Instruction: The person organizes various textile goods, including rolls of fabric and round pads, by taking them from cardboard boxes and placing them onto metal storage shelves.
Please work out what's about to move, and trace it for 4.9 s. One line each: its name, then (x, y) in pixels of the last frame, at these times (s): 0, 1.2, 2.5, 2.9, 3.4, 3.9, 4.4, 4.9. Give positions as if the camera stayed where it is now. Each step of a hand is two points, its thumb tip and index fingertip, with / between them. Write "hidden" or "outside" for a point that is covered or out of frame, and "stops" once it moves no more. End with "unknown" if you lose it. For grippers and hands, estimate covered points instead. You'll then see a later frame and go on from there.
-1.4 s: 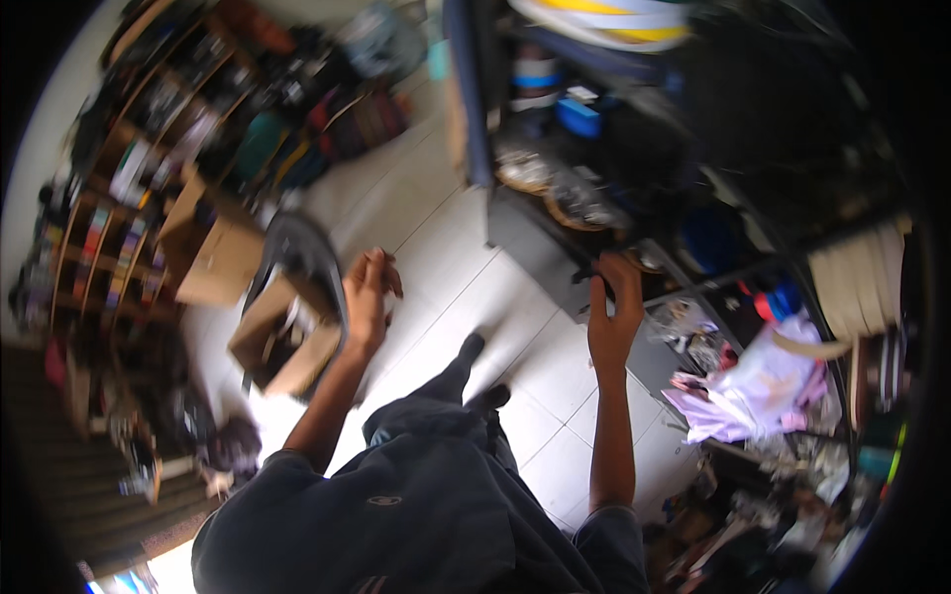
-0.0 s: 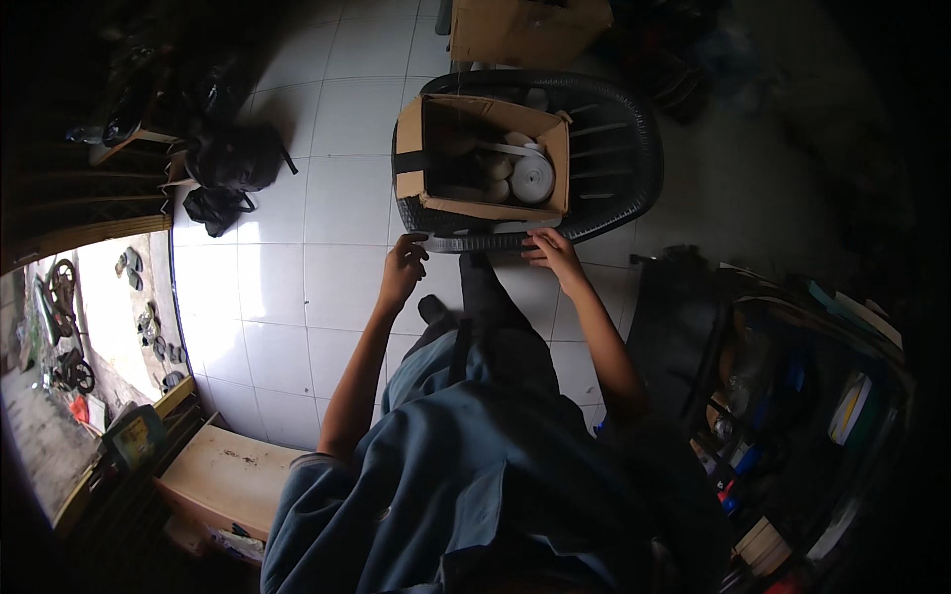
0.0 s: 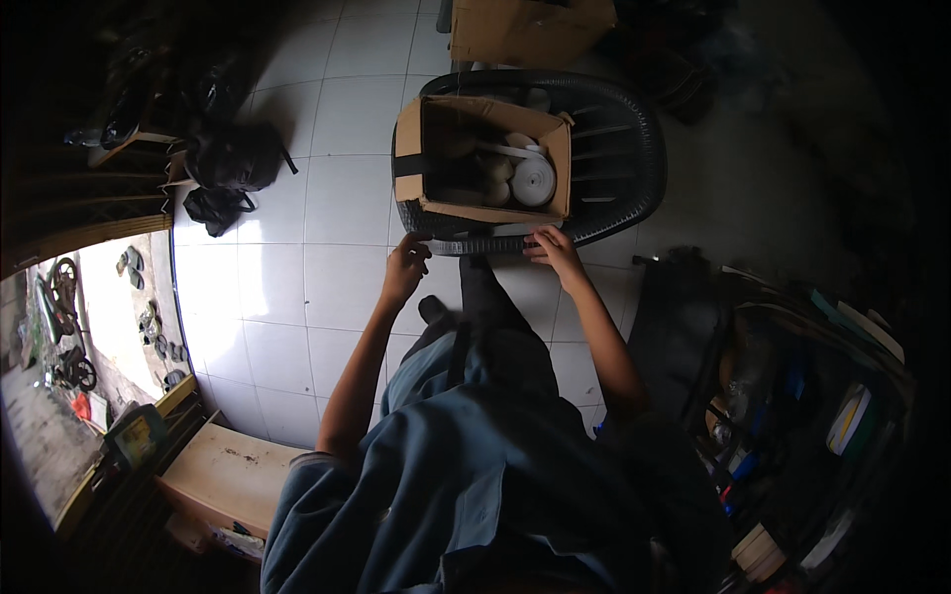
light gray webbing roll: (533, 181) (528, 176) (620, 257) (611, 370) (644, 473) (721, 493) (731, 499) (723, 453)
left hand: (419, 254)/(428, 240) (469, 212)/(470, 198) (594, 226)/(586, 190) (601, 333)/(595, 310) (644, 445)/(645, 427) (729, 487)/(734, 470) (739, 469)/(743, 459) (731, 435)/(731, 426)
right hand: (536, 233)/(530, 232) (525, 188)/(528, 169) (652, 248)/(649, 234) (653, 365)/(641, 352) (654, 476)/(651, 463) (659, 486)/(671, 477) (705, 525)/(710, 526) (715, 487)/(728, 507)

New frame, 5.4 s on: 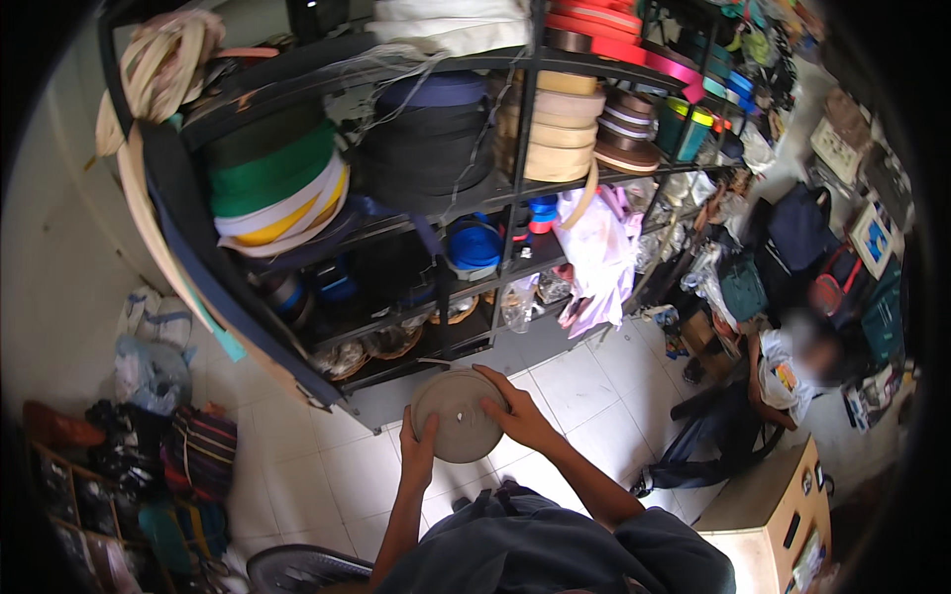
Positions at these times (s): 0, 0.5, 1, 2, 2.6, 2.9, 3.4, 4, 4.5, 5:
light gray webbing roll: (458, 416) (557, 376) (678, 152) (643, 96) (616, 93) (618, 96) (627, 91) hidden hidden hidden
left hand: (434, 415)/(427, 401) (551, 370)/(540, 350) (610, 232)/(621, 234) (579, 324)/(585, 328) (580, 325)/(584, 328) (579, 333)/(583, 336) (548, 375)/(551, 368) outside outside outside
right hand: (485, 399)/(480, 368) (577, 377)/(584, 336) (694, 159)/(687, 151) (655, 85)/(648, 85) (633, 79)/(621, 79) (649, 87)/(635, 84) (659, 136)/(650, 130) (480, 466)/(457, 458) outside outside

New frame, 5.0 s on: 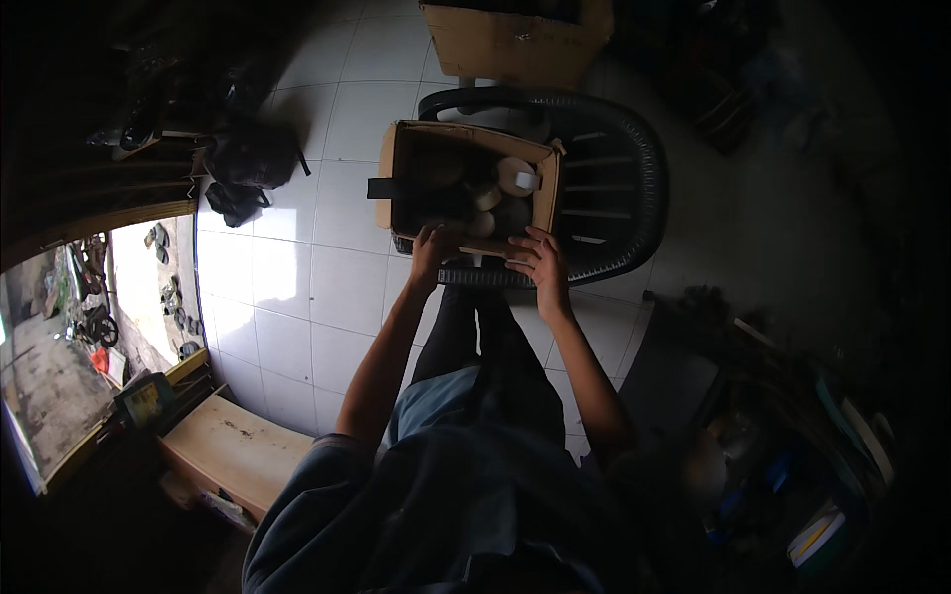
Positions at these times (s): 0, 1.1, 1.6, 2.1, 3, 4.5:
large beige webbing roll: hidden (505, 216) (533, 267) (533, 273) (543, 337) (581, 593)
large gray webbing roll: hidden hidden hidden hidden (435, 203) (606, 514)
left hand: (441, 229)/(446, 221) (463, 234)/(474, 233) (449, 245)/(447, 239) (457, 223)/(456, 228) (421, 207)/(435, 172) (629, 512)/(631, 502)
right hand: (548, 238)/(527, 230) (526, 234)/(519, 231) (544, 293)/(543, 284) (539, 299)/(540, 290) (545, 361)/(545, 348) outside/(574, 582)

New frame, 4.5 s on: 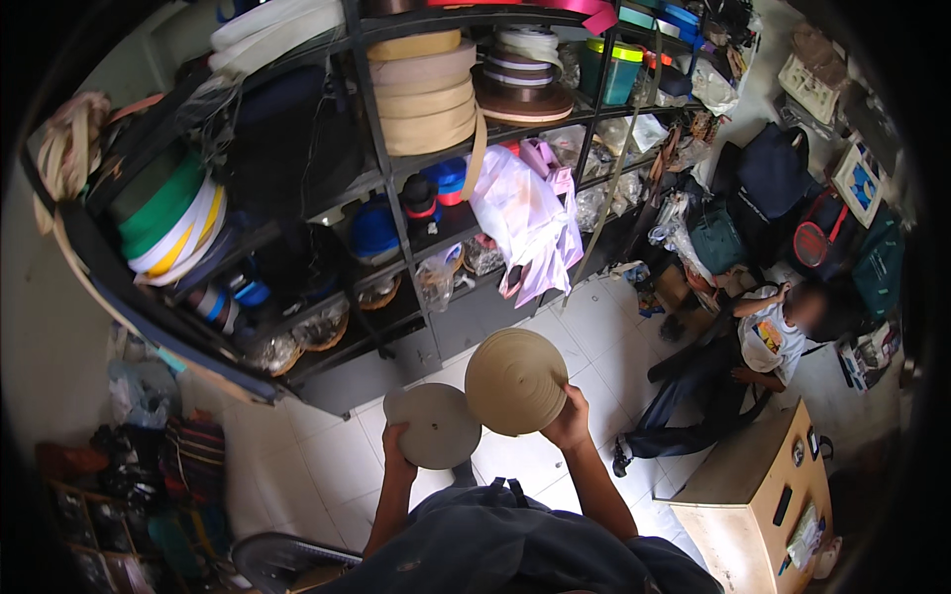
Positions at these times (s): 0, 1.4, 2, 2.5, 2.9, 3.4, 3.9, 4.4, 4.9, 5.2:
large beige webbing roll: (516, 382) (557, 37) (532, 36) stops
large gray webbing roll: (435, 425) (501, 303) (516, 288) (548, 250) (497, 252) (416, 324) (341, 375) (276, 319) (149, 194) (122, 126)
left hand: (402, 424)/(407, 407) (472, 312)/(470, 306) (485, 298)/(481, 296) (527, 253)/(511, 237) (474, 253)/(449, 233) (373, 343)/(353, 333) (346, 422)/(300, 428) (238, 346)/(233, 339) (129, 245)/(106, 253) (126, 146)/(79, 131)
right hand: (569, 384)/(533, 368) (594, 38)/(567, 30) (532, 43)/(555, 48) (512, 224)/(492, 225) (496, 226)/(473, 222) (445, 275)/(422, 285) (372, 368)/(362, 335) (311, 283)/(306, 252) (179, 209)/(196, 154) (139, 158)/(159, 98)

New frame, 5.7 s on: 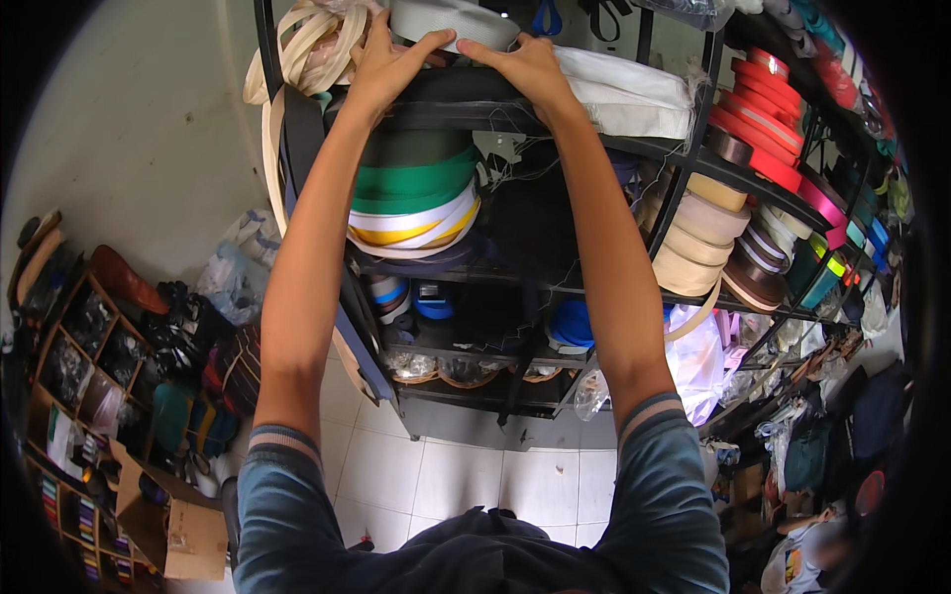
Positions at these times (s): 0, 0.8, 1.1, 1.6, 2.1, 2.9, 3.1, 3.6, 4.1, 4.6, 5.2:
large gray webbing roll: (453, 24) (442, 65) hidden hidden hidden hidden hidden hidden hidden hidden hidden
small white tape roll: hidden hidden hidden (284, 563) (284, 563) (284, 563) (284, 563) (282, 563) (299, 569) outside outside
small beige webbing roll: hidden hidden hidden (298, 588) (298, 588) (298, 588) (298, 588) (298, 588) (305, 587) outside outside
left hand: (456, 38)/(405, 11) (411, 163)/(399, 136) (391, 437)/(392, 436) outside outside outside outside (317, 593)/(306, 593) (314, 582)/(310, 590) outside outside
right hand: (461, 52)/(517, 39) (472, 168)/(484, 128) (455, 399)/(456, 375) (406, 559)/(395, 562) outside outside outside (296, 560)/(284, 559) (308, 573)/(302, 559) outside/(294, 593) (302, 564)/(287, 569)

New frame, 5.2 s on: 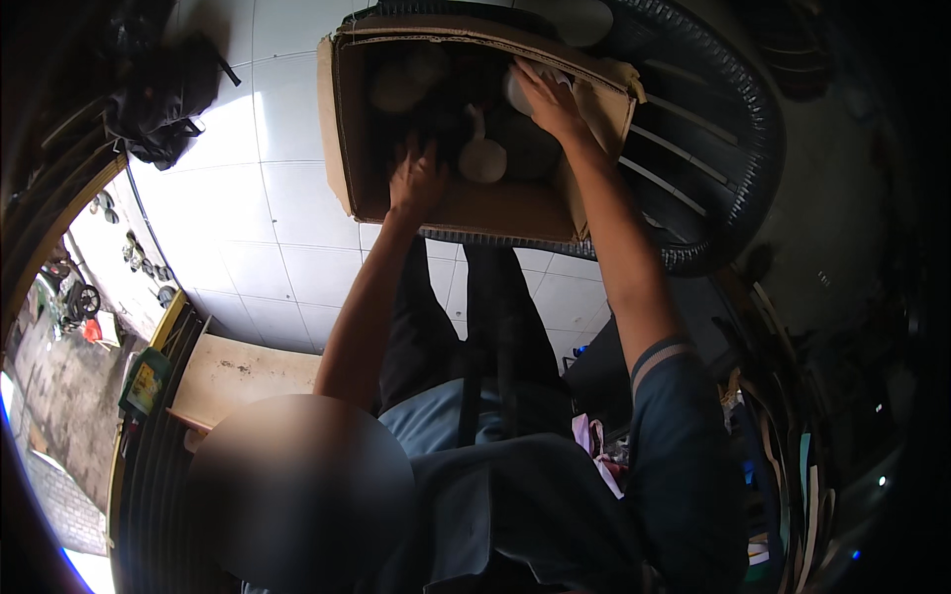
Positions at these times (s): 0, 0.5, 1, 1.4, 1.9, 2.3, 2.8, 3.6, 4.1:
white webbing roll: (530, 89) (543, 107) (498, 178) (437, 156) (406, 184) (390, 190) (408, 163) (431, 160) (446, 170)
dark gray webbing roll: (526, 147) (526, 147) (526, 147) (519, 135) (514, 142) (495, 148) (480, 150) stops
left hand: (444, 165)/(435, 140) (465, 169)/(462, 141) (490, 187)/(467, 165) (429, 165)/(409, 164) (398, 193)/(382, 186) (379, 201)/(368, 190) (396, 174)/(387, 167) (415, 173)/(404, 171) (430, 183)/(416, 176)
right hand: (534, 100)/(514, 68) (548, 111)/(535, 95) (523, 161)/(529, 146) (520, 147)/(541, 111) (513, 161)/(532, 133) (499, 160)/(527, 128) (490, 140)/(497, 126) (516, 114)/(531, 108) (505, 144)/(522, 134)

